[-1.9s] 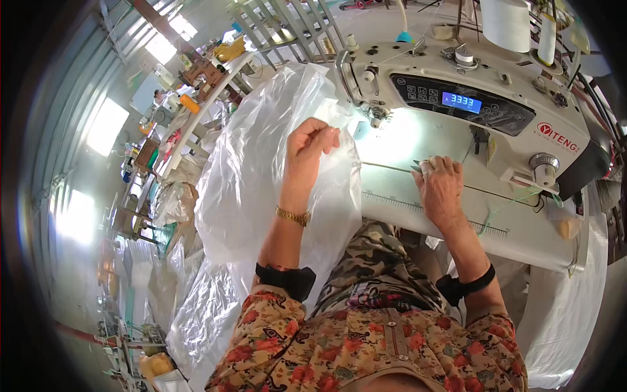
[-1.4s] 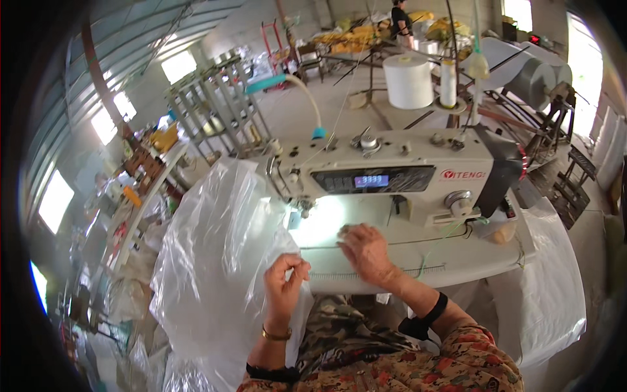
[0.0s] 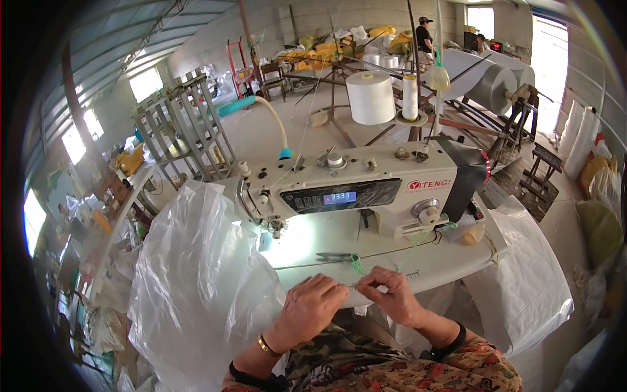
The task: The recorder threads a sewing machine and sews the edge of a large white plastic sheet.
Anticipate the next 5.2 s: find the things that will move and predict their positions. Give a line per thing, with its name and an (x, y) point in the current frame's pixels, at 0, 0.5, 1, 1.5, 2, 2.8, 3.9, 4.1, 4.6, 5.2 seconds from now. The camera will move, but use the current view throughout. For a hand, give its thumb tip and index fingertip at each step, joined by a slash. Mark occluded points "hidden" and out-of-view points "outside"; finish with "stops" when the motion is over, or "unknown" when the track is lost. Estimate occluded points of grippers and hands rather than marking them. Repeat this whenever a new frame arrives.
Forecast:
thread snips with green string: (336, 257) (336, 257) (336, 257) (336, 257) (336, 257) (336, 257) (336, 257) (336, 257) (343, 251) (365, 292)
white sewing thread: hidden (277, 284) (286, 311) (291, 312) (315, 303) (348, 289) (349, 299) (339, 295) (341, 304) (342, 291)
left hand: (341, 297)/(343, 288) (324, 315)/(327, 313) (321, 356)/(320, 355) (313, 365)/(313, 362) (323, 324)/(321, 322) (341, 293)/(340, 292) (343, 302)/(342, 298) (332, 302)/(331, 298) (332, 311)/(336, 305) (337, 297)/(339, 291)
right hand: (359, 291)/(358, 287) (367, 298)/(374, 296) (385, 344)/(386, 341) (377, 323)/(374, 325) (330, 326)/(322, 302) (440, 241)/(432, 242) (354, 297)/(351, 292) (347, 264)/(348, 256) (356, 254)/(353, 248) (375, 296)/(362, 299)

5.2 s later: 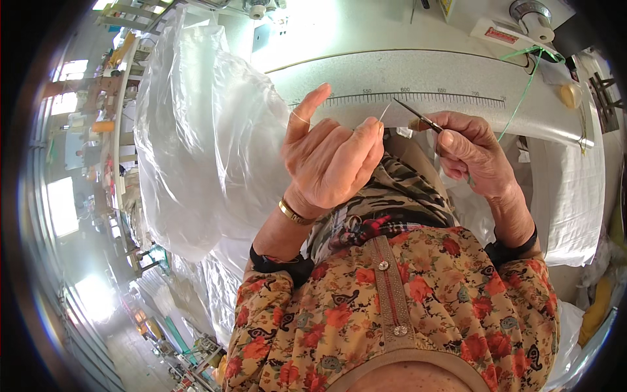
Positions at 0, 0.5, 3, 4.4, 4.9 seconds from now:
thread snips with green string: (423, 119) (420, 118) (392, 18) stops
white sewing thread: (384, 112) (394, 117) (268, 27) (253, 23) (245, 25)
left hand: (373, 123)/(378, 113) (385, 125)/(389, 120) (262, 32)/(263, 33) (251, 25)/(252, 27) (244, 25)/(244, 28)
right hand: (443, 132)/(415, 128) (436, 135)/(412, 122) (443, 68)/(431, 38) (297, 40)/(301, 22) (291, 37)/(291, 21)

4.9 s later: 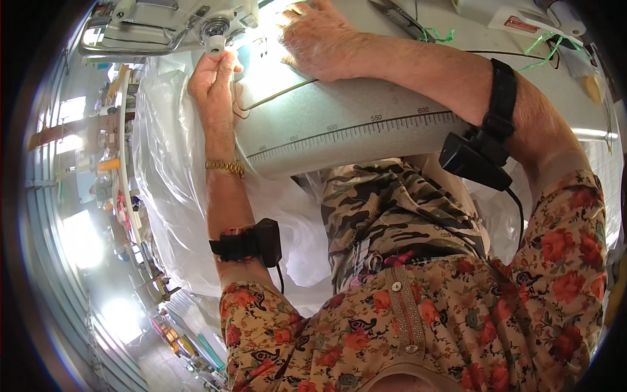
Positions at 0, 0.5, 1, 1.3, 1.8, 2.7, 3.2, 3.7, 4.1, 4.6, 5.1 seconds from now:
white sewing thread: (234, 52) (231, 51) (230, 50) (229, 53) (228, 51) (239, 44) (245, 46) (254, 46) (250, 50) (251, 53) (246, 50)
left hand: (232, 53)/(234, 56) (230, 53)/(232, 55) (226, 53)/(228, 53) (226, 54)/(227, 55) (225, 54)/(226, 55) (230, 48)/(235, 52) (225, 45)/(225, 49) (176, 67)/(179, 63) (242, 61)/(244, 48) (241, 60)/(236, 54) (233, 52)/(229, 52)

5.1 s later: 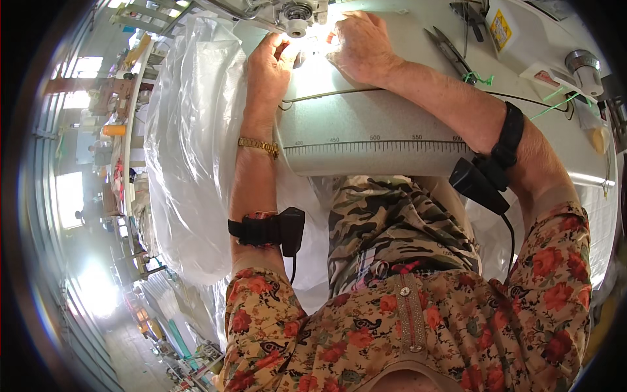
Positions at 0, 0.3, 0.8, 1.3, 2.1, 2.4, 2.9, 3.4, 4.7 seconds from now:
white sewing thread: (310, 48) (313, 47) (315, 47) (315, 48) (317, 46) (320, 44) (324, 42) (329, 43) (312, 72)
left hand: (295, 46)/(292, 45) (296, 46)/(293, 45) (295, 45)/(297, 42) (299, 45)/(297, 46) (298, 45)/(299, 43) (307, 44)/(301, 50) (312, 45)/(307, 47) (315, 47)/(310, 43) (293, 34)/(295, 28)
right hand: (325, 51)/(335, 39) (330, 53)/(337, 42) (329, 50)/(339, 40) (329, 51)/(340, 42) (329, 52)/(341, 41) (335, 49)/(342, 39) (333, 46)/(339, 37) (337, 46)/(345, 33) (329, 105)/(333, 99)

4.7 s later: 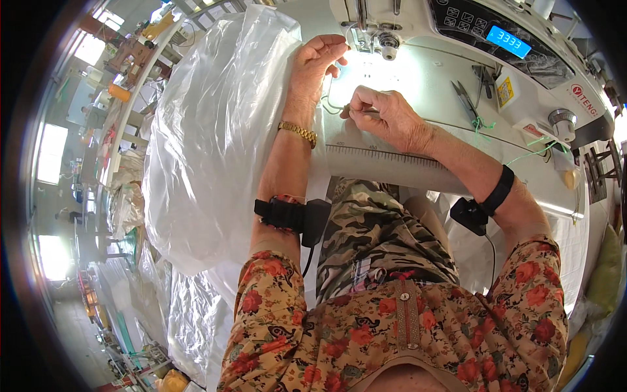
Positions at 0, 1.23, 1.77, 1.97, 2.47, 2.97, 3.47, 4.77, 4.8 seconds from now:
white sewing thread: (349, 83) (368, 59) (361, 59) (364, 62) (374, 83) hidden hidden hidden hidden
large translucent white plastic sheet: (218, 142) (218, 142) (218, 142) (218, 142) (218, 142) (218, 142) (218, 142) (213, 271) (204, 287)
left hand: (342, 45)/(342, 42) (354, 51)/(355, 53) (354, 47)/(354, 51) (358, 53)/(357, 55) (347, 49)/(347, 58) (410, 224)/(412, 217) (291, 288)/(279, 285) (265, 313)/(265, 291) (265, 313)/(265, 291)
right hand: (357, 115)/(362, 111) (369, 62)/(370, 70) (357, 64)/(358, 71) (369, 67)/(367, 72) (404, 110)/(398, 105) (411, 190)/(406, 180) (345, 173)/(343, 150) (227, 285)/(228, 284) (236, 326)/(235, 325)

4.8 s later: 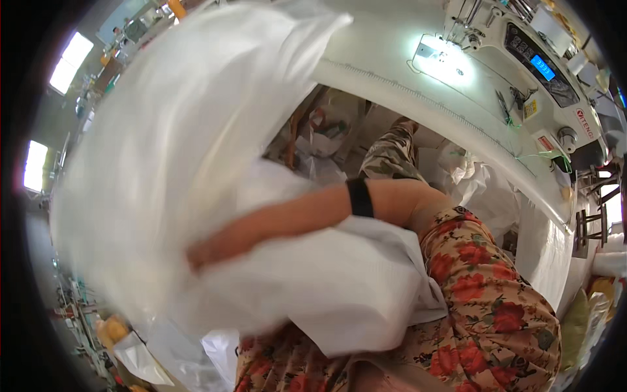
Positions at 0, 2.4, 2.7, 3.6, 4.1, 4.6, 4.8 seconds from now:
large translucent white plastic sheet: (196, 176) (256, 180) (294, 177) (364, 183) (386, 163) (405, 156) (382, 155)
smaller white woven plastic piece: hidden hidden hidden (494, 217) (494, 217) (494, 217) (475, 214)
left hand: (244, 257)/(251, 231) outside (341, 70)/(343, 55) (369, 122)/(396, 88) (418, 192)/(420, 185) (415, 198)/(417, 192) (414, 196)/(414, 188)
right hand: (205, 260)/(202, 262) (339, 107)/(359, 120) (337, 53)/(347, 65) (403, 169)/(408, 168) (443, 205)/(438, 207) (443, 201)/(452, 188) (482, 224)/(480, 218)

